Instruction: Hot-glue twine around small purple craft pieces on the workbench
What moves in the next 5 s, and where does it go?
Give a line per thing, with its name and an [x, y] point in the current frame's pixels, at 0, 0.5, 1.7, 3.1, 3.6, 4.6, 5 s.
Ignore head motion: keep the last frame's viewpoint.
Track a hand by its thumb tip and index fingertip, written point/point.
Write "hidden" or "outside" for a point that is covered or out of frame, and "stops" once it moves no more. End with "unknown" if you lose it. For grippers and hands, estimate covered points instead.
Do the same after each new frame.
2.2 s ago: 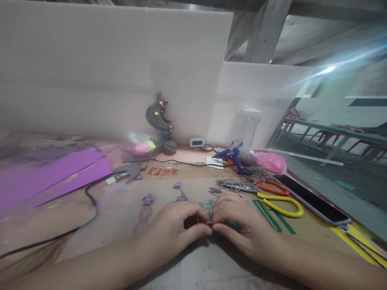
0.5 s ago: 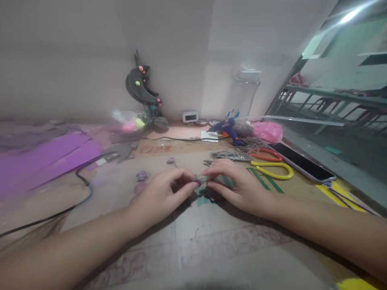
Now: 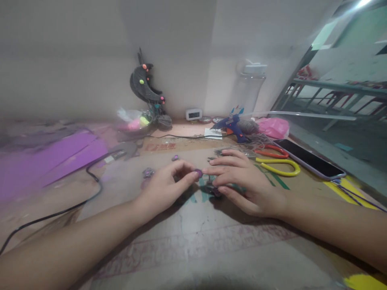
pink thread snips: [215, 161] [215, 161] [215, 161] [215, 161] [215, 161] [241, 133] [230, 139]
small purple craft piece with twine: [198, 173] [195, 174] [195, 182] [207, 182] [205, 189] [198, 185] [197, 182]
left hand: [199, 173]/[196, 177] [195, 171]/[194, 172] [191, 179]/[199, 170] [207, 188]/[210, 188] [209, 184]/[207, 195] [204, 177]/[199, 185] [202, 175]/[202, 176]
right hand: [221, 189]/[214, 189] [212, 185]/[205, 167] [219, 168]/[217, 170] [213, 180]/[210, 182] [212, 185]/[208, 187] [243, 135]/[235, 140] [234, 141]/[222, 145]

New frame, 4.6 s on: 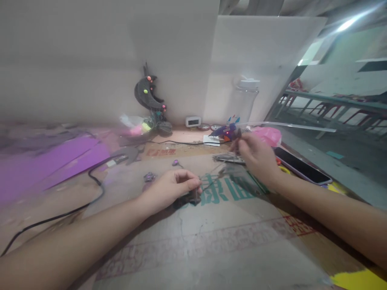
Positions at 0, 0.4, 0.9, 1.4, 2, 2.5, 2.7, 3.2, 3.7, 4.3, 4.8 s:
pink thread snips: [236, 141] [227, 146] [217, 173] [230, 175] [229, 181] [219, 172] [210, 186] [210, 186] [210, 185] [210, 184] [220, 164]
small purple craft piece with twine: [197, 188] [196, 186] [203, 198] [196, 183] [202, 190] [195, 182] [194, 181] [198, 183] [196, 183] [198, 187] [197, 183]
left hand: [202, 181]/[198, 188] [201, 179]/[201, 180] [207, 195]/[213, 193] [199, 178]/[203, 176] [204, 188]/[207, 188] [198, 176]/[200, 178] [197, 175]/[199, 172] [200, 178]/[200, 166] [198, 177]/[198, 161] [200, 182]/[200, 165] [200, 180]/[201, 166]
right hand: [238, 143]/[231, 147] [230, 148]/[219, 152] [210, 174]/[200, 166] [213, 176]/[208, 167] [210, 179]/[210, 182] [221, 173]/[210, 176] [212, 186]/[207, 194] [211, 180]/[209, 193] [211, 180]/[210, 192] [211, 184]/[210, 194] [221, 167]/[211, 169]

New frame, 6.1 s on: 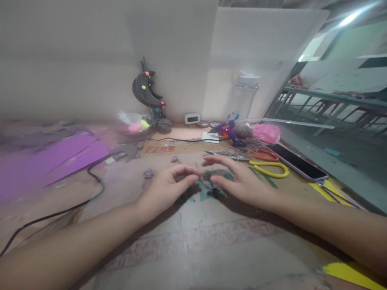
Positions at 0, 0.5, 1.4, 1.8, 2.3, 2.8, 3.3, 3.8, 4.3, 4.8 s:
small purple craft piece with twine: [198, 178] [204, 185] [213, 185] [207, 179] [201, 172] [206, 175] [205, 174] [208, 176] stops
left hand: [198, 176]/[200, 175] [200, 181]/[203, 174] [196, 174]/[202, 174] [216, 186]/[214, 183] [201, 170]/[200, 168] [206, 177]/[206, 172] [205, 176]/[204, 166] [207, 178]/[207, 175] [204, 178]/[209, 171] [206, 178]/[206, 168]
right hand: [212, 177]/[205, 159] [209, 179]/[208, 183] [216, 159]/[215, 166] [219, 155]/[218, 160] [216, 171]/[209, 173] [216, 173]/[213, 176] [216, 172]/[213, 175] [215, 175]/[212, 177] [217, 172]/[215, 176] [217, 170]/[215, 175]

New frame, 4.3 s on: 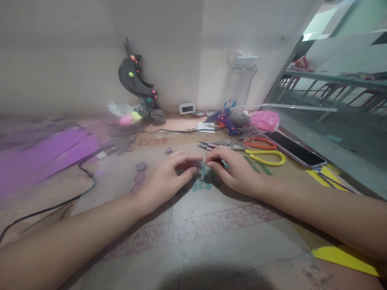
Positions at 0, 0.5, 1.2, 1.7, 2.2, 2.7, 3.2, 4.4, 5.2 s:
left hand: [196, 169]/[202, 162] [199, 169]/[199, 159] [197, 167]/[198, 166] [194, 171]/[198, 169] [198, 170]/[199, 169] [199, 169]/[199, 166] [201, 171]/[202, 170] [201, 171]/[200, 180] [202, 169]/[199, 178]
right hand: [209, 163]/[208, 166] [210, 161]/[208, 165] [210, 162]/[208, 166] [210, 163]/[208, 166] [207, 169]/[206, 171] [207, 167]/[206, 169] [207, 167]/[205, 168] [205, 170]/[202, 169] [203, 175]/[200, 168]

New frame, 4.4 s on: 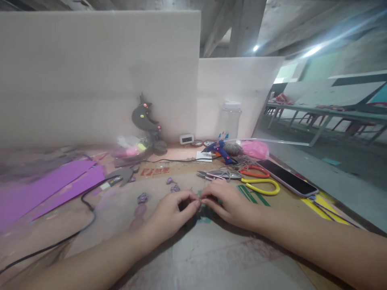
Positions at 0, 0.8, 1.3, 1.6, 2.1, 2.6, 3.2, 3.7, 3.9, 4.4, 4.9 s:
blue hot glue gun: [218, 148] [218, 148] [218, 148] [218, 148] [218, 148] [218, 148] [218, 148] [218, 148] [217, 147] [225, 147] [229, 187]
small purple craft piece with twine: [199, 201] [199, 201] [199, 199] [197, 201] [197, 198] [198, 198] [199, 195] [198, 197] [198, 195] [196, 192] [195, 192]
small purple craft piece with twine: hidden hidden hidden hidden [207, 187] [207, 178] [201, 182] stops
left hand: [199, 203]/[199, 212] [201, 200]/[198, 210] [198, 196]/[196, 207] [196, 193]/[195, 204] [199, 196]/[196, 207] [198, 196]/[200, 201] [199, 199]/[198, 201] [198, 198]/[197, 198] [197, 198]/[198, 194] [195, 194]/[197, 193] [193, 193]/[194, 194]
right hand: [204, 201]/[201, 200] [202, 207]/[199, 199] [203, 196]/[199, 197] [201, 202]/[199, 201] [206, 179]/[204, 181] [209, 176]/[204, 174] [220, 163]/[223, 165] [222, 160]/[221, 149] [217, 155]/[219, 152] [220, 157]/[222, 160] [225, 194]/[224, 194]

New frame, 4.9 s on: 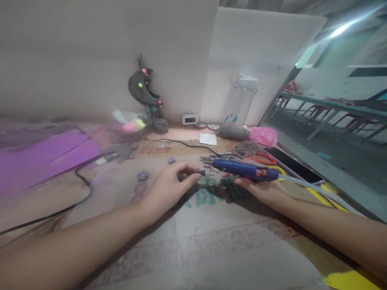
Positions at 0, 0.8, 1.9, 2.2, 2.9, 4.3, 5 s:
blue hot glue gun: [243, 170] [243, 173] [242, 174] [242, 174] [241, 174] [224, 129] [224, 131]
small purple craft piece with twine: [201, 173] [199, 171] [199, 171] [199, 171] [199, 170] [200, 173] [195, 164]
left hand: [199, 174]/[199, 176] [197, 172]/[198, 173] [196, 173]/[198, 174] [196, 173]/[198, 174] [196, 172]/[197, 174] [199, 174]/[199, 176] [195, 164]/[195, 167]
right hand: [234, 177]/[231, 178] [233, 179]/[240, 181] [233, 180]/[238, 182] [233, 180]/[239, 183] [233, 178]/[242, 183] [223, 135]/[226, 137] [223, 164]/[222, 163]

